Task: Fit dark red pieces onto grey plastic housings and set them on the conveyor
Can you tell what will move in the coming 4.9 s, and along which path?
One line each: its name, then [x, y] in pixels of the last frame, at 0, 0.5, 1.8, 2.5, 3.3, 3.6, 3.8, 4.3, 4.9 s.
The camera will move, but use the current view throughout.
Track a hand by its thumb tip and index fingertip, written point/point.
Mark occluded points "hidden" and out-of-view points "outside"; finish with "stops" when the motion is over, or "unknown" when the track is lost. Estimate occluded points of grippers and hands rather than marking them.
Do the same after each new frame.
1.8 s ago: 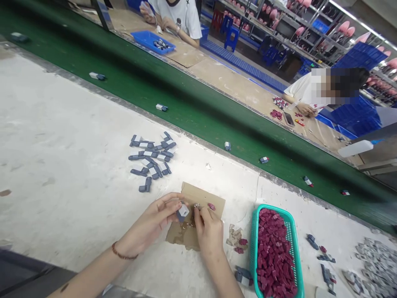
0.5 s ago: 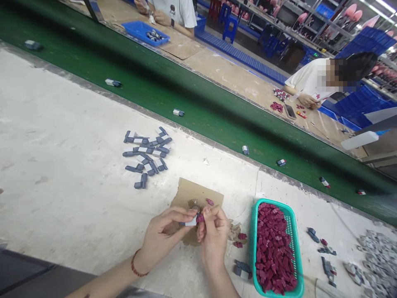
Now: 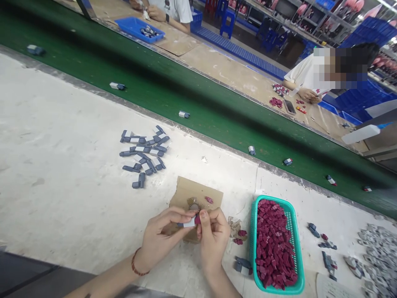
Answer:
grey plastic housing: [188, 223] [211, 226] [271, 149] stops
grey plastic housing: [252, 151] [252, 151] hidden [198, 183] [174, 201] [180, 208] [184, 212] [187, 214] [230, 198]
dark red plastic piece: [197, 220] [221, 227] [276, 150] stops
dark red plastic piece: hidden hidden [310, 245] [201, 211] [198, 206] [197, 212] [196, 212] [195, 214] [237, 198]
left hand: [195, 225]/[191, 224] [205, 228]/[202, 220] [286, 173]/[286, 168] [201, 186]/[198, 184] [183, 207]/[187, 198] [189, 214]/[195, 206] [192, 219]/[198, 212] [194, 218]/[192, 229] [219, 200]/[221, 200]
right hand: [204, 209]/[203, 228] [214, 215]/[200, 227] [296, 240]/[288, 234] [202, 208]/[199, 217] [205, 205]/[201, 213] [207, 206]/[205, 215] [207, 207]/[204, 217] [202, 210]/[199, 219] [247, 218]/[241, 215]

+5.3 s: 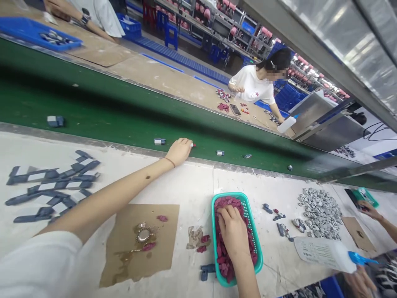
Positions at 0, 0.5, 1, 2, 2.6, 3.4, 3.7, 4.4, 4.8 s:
grey plastic housing: [190, 145] [250, 162] stops
grey plastic housing: [220, 153] [197, 161] [143, 181] [101, 245] [105, 254] [155, 205] [191, 154] [204, 156] [204, 156]
grey plastic housing: [160, 142] [160, 142] [160, 142] [160, 142] [160, 142] [160, 142] [160, 142] [228, 157] [157, 192]
dark red plastic piece: [194, 146] [254, 164] stops
dark red plastic piece: hidden [232, 216] [139, 227] [99, 234] [94, 249] [163, 202] [197, 154] [208, 156] [208, 156]
dark red plastic piece: hidden hidden hidden hidden hidden hidden hidden [225, 204] [197, 214]
right hand: [223, 213]/[215, 216] [233, 219]/[228, 213] [160, 221]/[160, 233] [145, 222]/[148, 228] [130, 238]/[134, 245] [207, 212]/[203, 210] [224, 202]/[221, 206] [223, 205]/[222, 206] [202, 211]/[200, 208]

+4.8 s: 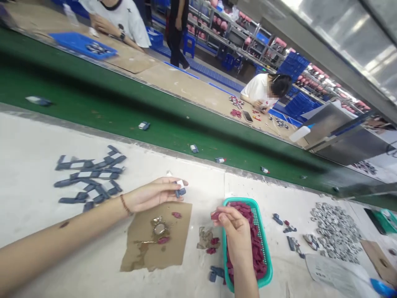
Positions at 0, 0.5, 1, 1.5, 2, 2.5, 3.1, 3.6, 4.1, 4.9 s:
grey plastic housing: [181, 190] [61, 222] [77, 220] [98, 226] [113, 227] [188, 176] [238, 159] stops
grey plastic housing: [194, 149] [194, 149] [194, 149] [194, 149] [194, 149] [194, 149] [241, 164] [223, 176] [204, 174] [204, 174]
grey plastic housing: [144, 126] [144, 126] [144, 126] [144, 126] [144, 126] [144, 126] [144, 126] [144, 126] [214, 149] [163, 181]
dark red plastic piece: [215, 215] [136, 224] [135, 222] [132, 227] [135, 228] [197, 178] [241, 156] stops
left hand: [186, 186]/[188, 186] [127, 223]/[133, 222] [134, 223]/[149, 216] [146, 233]/[156, 228] [150, 235]/[160, 233] [193, 180]/[195, 177] [237, 165]/[242, 162] [220, 177]/[221, 175] [212, 154]/[214, 153] [170, 181]/[172, 179]
right hand: [218, 212]/[215, 210] [158, 221]/[155, 233] [159, 221]/[155, 230] [157, 224]/[155, 229] [154, 231]/[149, 236] [220, 229]/[218, 218] [243, 227]/[235, 220] [242, 227]/[235, 225] [249, 226]/[241, 220] [237, 221]/[233, 223]

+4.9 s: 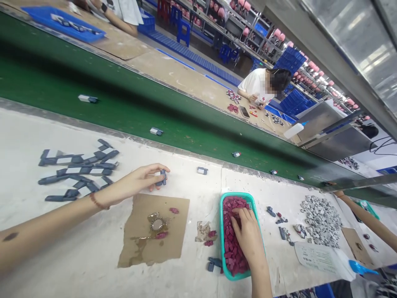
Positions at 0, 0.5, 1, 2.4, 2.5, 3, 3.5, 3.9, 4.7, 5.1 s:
grey plastic housing: [161, 177] [146, 169] [138, 171] stops
grey plastic housing: [156, 132] [156, 132] hidden [110, 225] [112, 227] [121, 227] [166, 176] [190, 150] [201, 146] [201, 146]
grey plastic housing: [88, 99] [88, 99] [88, 99] [88, 99] [88, 99] [88, 99] [88, 99] [88, 99] [187, 131] [147, 171]
dark red plastic piece: hidden [228, 213] [145, 219] [132, 222] [130, 224] [132, 225] [168, 225] [198, 151] [206, 147] [206, 147]
dark red plastic piece: hidden hidden hidden hidden hidden hidden hidden hidden [224, 218] [168, 220]
left hand: [168, 176]/[169, 174] [147, 161]/[151, 157] unknown
right hand: [234, 214]/[230, 216] [231, 213]/[233, 214] [173, 218]/[163, 215] [158, 225]/[155, 224] [156, 226]/[153, 225] [151, 227]/[147, 229] [174, 231]/[169, 229] [229, 222]/[226, 220] [226, 218]/[225, 214] [170, 217]/[167, 226]

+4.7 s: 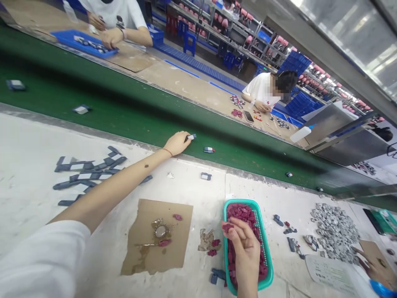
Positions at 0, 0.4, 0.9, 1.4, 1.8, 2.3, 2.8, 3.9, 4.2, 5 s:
grey plastic housing: [190, 137] [143, 179] [105, 219] [118, 231] [125, 231] [128, 235] [135, 239] [190, 146] [193, 153] [193, 153]
grey plastic housing: [81, 109] [81, 109] [81, 109] [81, 109] [81, 109] [81, 109] [81, 109] [81, 109] [173, 141] [126, 203]
dark red plastic piece: [227, 227] [162, 230] [144, 229] [152, 226] [150, 229] [146, 233] [149, 237] [194, 149] [194, 157] [194, 157]
dark red plastic piece: hidden hidden hidden hidden hidden hidden hidden hidden [233, 244] [159, 228]
left hand: [193, 140]/[192, 140] [166, 182]/[164, 177] [136, 218]/[139, 212] [136, 231]/[145, 223] [148, 239]/[145, 230] [147, 242]/[144, 235] [147, 244]/[158, 238] [192, 144]/[194, 141] [180, 142]/[182, 138] [150, 203]/[155, 197]
right hand: [229, 227]/[228, 223] [172, 225]/[169, 235] [159, 227]/[156, 242] [162, 221]/[163, 229] [160, 223]/[163, 234] [154, 229]/[156, 237] [156, 231]/[157, 241] [236, 238]/[235, 241] [232, 242]/[231, 238] [162, 227]/[155, 239]

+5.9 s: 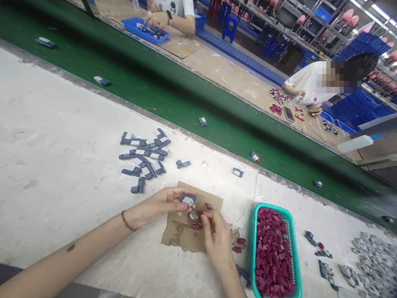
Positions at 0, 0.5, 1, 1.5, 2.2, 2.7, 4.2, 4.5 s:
grey plastic housing: [188, 200] [192, 215] [192, 220] [192, 220] [230, 140] [243, 147] stops
grey plastic housing: [203, 122] [203, 122] [203, 122] [203, 122] [203, 122] hidden [183, 201] [183, 202]
dark red plastic piece: [201, 214] [205, 220] [200, 220] [199, 222] [236, 142] [248, 150] stops
dark red plastic piece: hidden hidden hidden hidden hidden [279, 243] [194, 215] [195, 217]
left hand: [192, 206]/[196, 196] [192, 214]/[192, 228] [194, 218]/[193, 231] [191, 221]/[193, 229] [216, 137]/[217, 133] [248, 153]/[251, 152] [186, 200]/[186, 200] [188, 203]/[190, 202]
right hand: [206, 216]/[200, 222] [211, 221]/[208, 223] [204, 221]/[201, 225] [200, 222]/[196, 226] [268, 237]/[260, 236] [283, 245]/[278, 235] [197, 218]/[188, 220] [199, 217]/[191, 221]

